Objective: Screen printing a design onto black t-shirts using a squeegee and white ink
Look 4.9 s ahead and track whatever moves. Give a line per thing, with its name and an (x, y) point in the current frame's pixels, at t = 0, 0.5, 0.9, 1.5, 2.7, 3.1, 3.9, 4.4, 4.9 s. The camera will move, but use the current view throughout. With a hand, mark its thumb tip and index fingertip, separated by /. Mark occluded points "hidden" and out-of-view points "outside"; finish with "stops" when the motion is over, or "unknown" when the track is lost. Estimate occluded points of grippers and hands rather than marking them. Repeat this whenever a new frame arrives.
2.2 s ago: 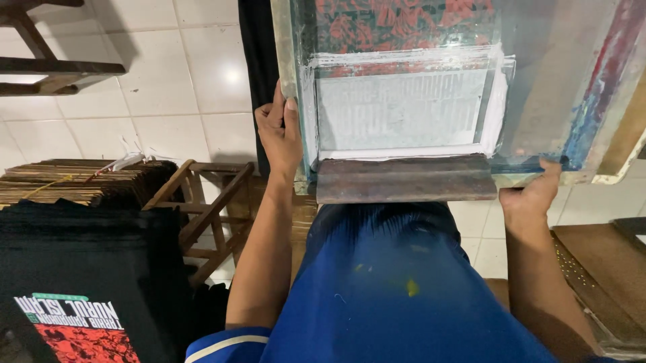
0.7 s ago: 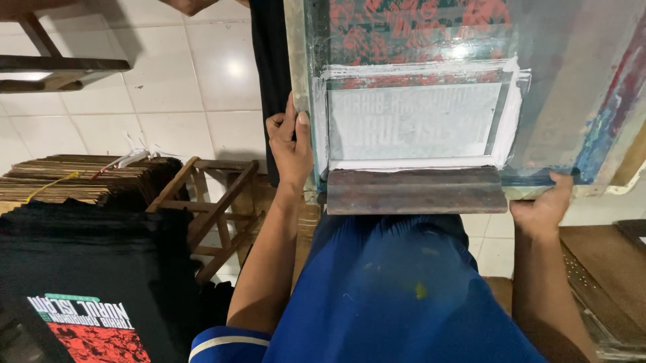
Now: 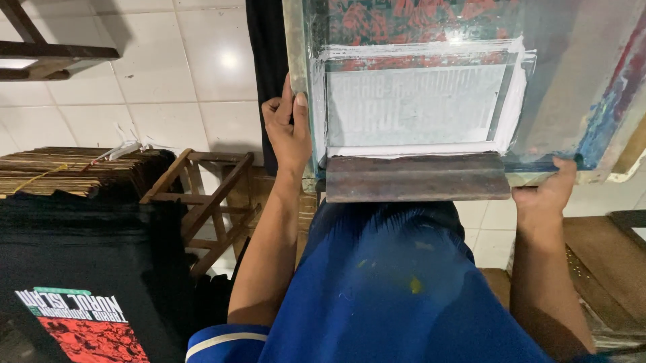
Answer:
screen printing frame: (478, 52) (478, 55) (478, 54) (478, 52) (483, 43) (478, 55) (475, 43) (475, 38) (468, 44)
wooden squeegee: (417, 177) (417, 177) (417, 177) (417, 177) (417, 177) (421, 173) (437, 46) (439, 69) (435, 121)
right hand: (552, 157)/(548, 154) (552, 157)/(544, 152) (549, 159)/(544, 154) (549, 160)/(542, 157) (591, 154)/(575, 168) (404, 188)/(401, 170) (424, 62)/(427, 36) (424, 83)/(414, 71) (425, 133)/(417, 116)

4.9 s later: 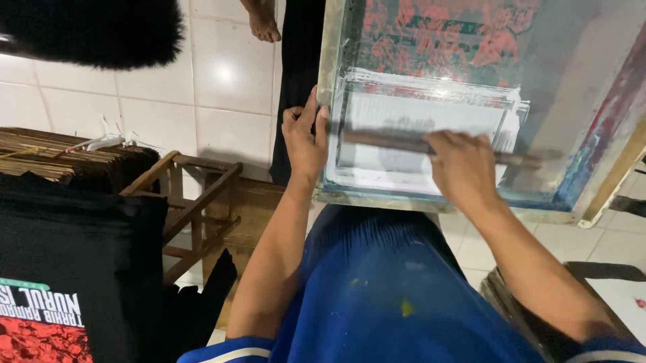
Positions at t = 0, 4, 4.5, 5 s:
screen printing frame: (485, 83) outside (508, 72) (454, 47)
wooden squeegee: (441, 148) outside (411, 193) (378, 170)
left hand: (323, 109)/(316, 86) (597, 208)/(603, 153) (328, 83)/(327, 55) (285, 82)/(275, 61)

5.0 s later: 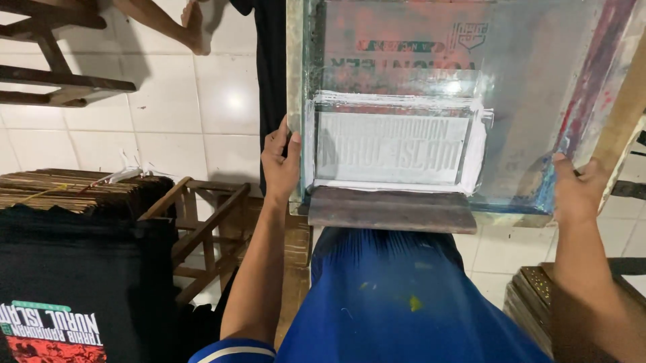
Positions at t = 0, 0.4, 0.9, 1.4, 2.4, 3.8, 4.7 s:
screen printing frame: (456, 89) (452, 91) (450, 96) (454, 98) (452, 102) (449, 106) (450, 98)
right hand: (562, 153)/(575, 172) (563, 153)/(580, 166) (563, 153)/(576, 163) (564, 154)/(572, 150) (563, 152)/(571, 143) (564, 150)/(577, 157) (423, 214)/(426, 182)

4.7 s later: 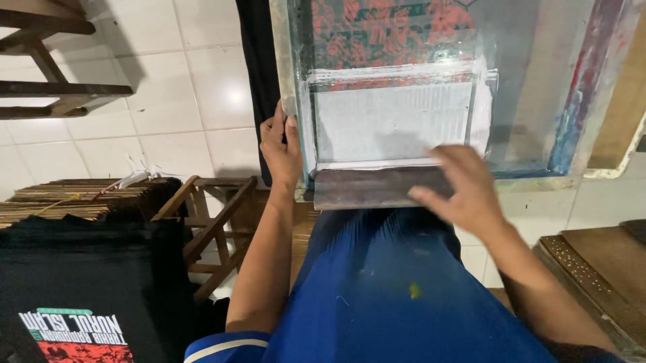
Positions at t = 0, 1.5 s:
wooden squeegee: (396, 188) (410, 96)
right hand: (426, 188)/(427, 155) (413, 110)/(392, 93)

